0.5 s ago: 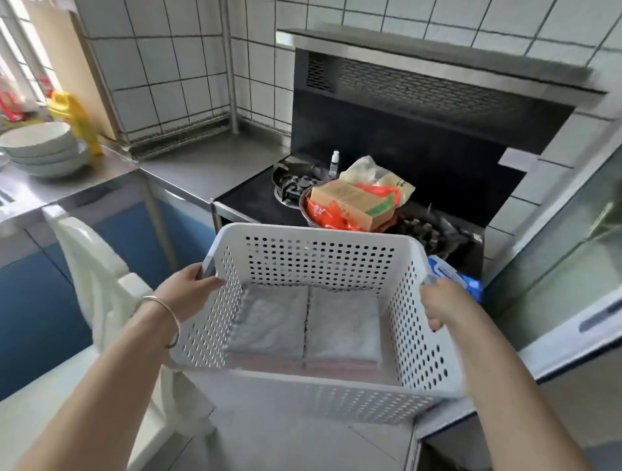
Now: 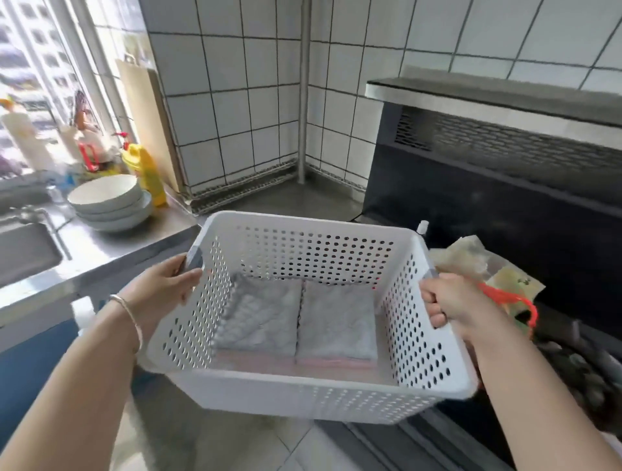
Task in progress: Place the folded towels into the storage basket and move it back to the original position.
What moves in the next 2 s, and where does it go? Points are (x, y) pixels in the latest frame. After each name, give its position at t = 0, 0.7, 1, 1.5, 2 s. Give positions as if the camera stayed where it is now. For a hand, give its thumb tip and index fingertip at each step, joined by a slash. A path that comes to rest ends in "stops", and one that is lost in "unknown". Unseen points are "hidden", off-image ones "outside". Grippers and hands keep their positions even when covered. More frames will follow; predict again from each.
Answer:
white perforated plastic basket with folded towels: (306, 316) (249, 201) (248, 188) (257, 184) (269, 179)
left hand: (203, 269)/(205, 273) (182, 198)/(186, 191) (195, 185)/(197, 177) (215, 183)/(212, 178) (230, 178)/(224, 177)
right hand: (421, 285)/(427, 290) (296, 170)/(289, 174) (289, 164)/(288, 166) (293, 173)/(302, 158) (298, 172)/(302, 173)

